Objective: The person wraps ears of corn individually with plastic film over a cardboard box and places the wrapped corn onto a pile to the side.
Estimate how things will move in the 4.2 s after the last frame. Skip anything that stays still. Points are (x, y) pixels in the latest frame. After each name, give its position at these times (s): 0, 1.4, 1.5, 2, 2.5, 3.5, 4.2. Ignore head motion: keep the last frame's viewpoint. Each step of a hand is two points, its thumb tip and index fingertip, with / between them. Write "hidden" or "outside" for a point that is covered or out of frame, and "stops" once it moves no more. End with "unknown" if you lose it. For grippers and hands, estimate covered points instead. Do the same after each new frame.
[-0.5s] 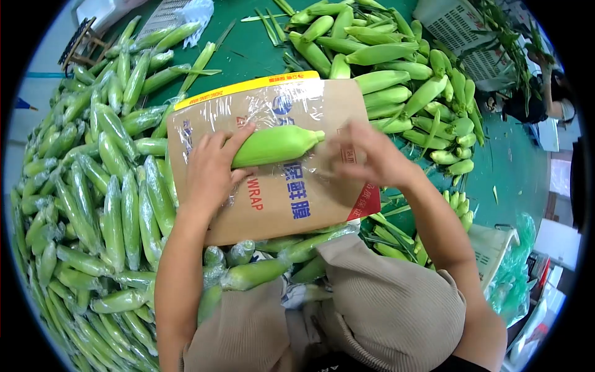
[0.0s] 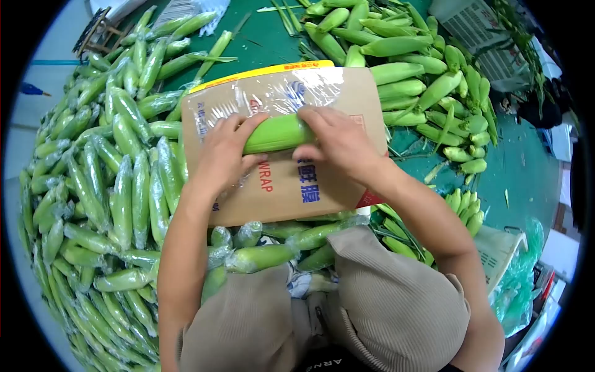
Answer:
ear of corn in green husk: (277, 134) (285, 144) (287, 150) (298, 273) (191, 223) hidden hidden
ear of corn in green husk: (456, 153) (456, 153) (456, 153) (456, 153) (456, 153) (460, 164) (430, 170)
clear plastic film sheet: (274, 110) (285, 143) (287, 150) (298, 272) (193, 221) hidden hidden
left hand: (260, 160)/(259, 115) (267, 154)/(269, 129) (271, 170)/(269, 147) (282, 296)/(302, 260) (172, 215)/(143, 183) (233, 193)/(235, 169) (277, 163)/(280, 133)
right hand: (309, 141)/(305, 113) (276, 106)/(271, 93) (262, 116)/(244, 101) (292, 212)/(270, 178) (245, 270)/(221, 206) (454, 174)/(456, 161) (396, 162)/(396, 148)

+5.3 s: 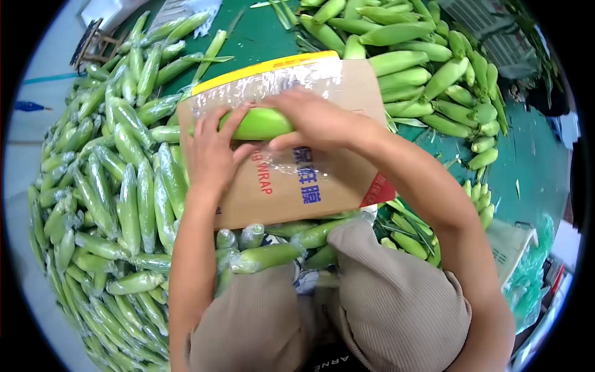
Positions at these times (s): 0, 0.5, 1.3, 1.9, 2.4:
ear of corn in green husk: (263, 124) (263, 127) (283, 151) (266, 88) (294, 175)
clear plastic film sheet: (279, 116) (281, 115) (271, 121) (272, 89) (297, 174)
left hand: (253, 145)/(244, 103) (249, 149)/(246, 112) (196, 171)/(195, 168) (257, 100)/(256, 67) (278, 204)/(283, 176)
right hand: (287, 145)/(276, 98) (353, 146)/(345, 134) (321, 169)/(305, 135) (279, 112)/(275, 74) (261, 133)/(242, 113)

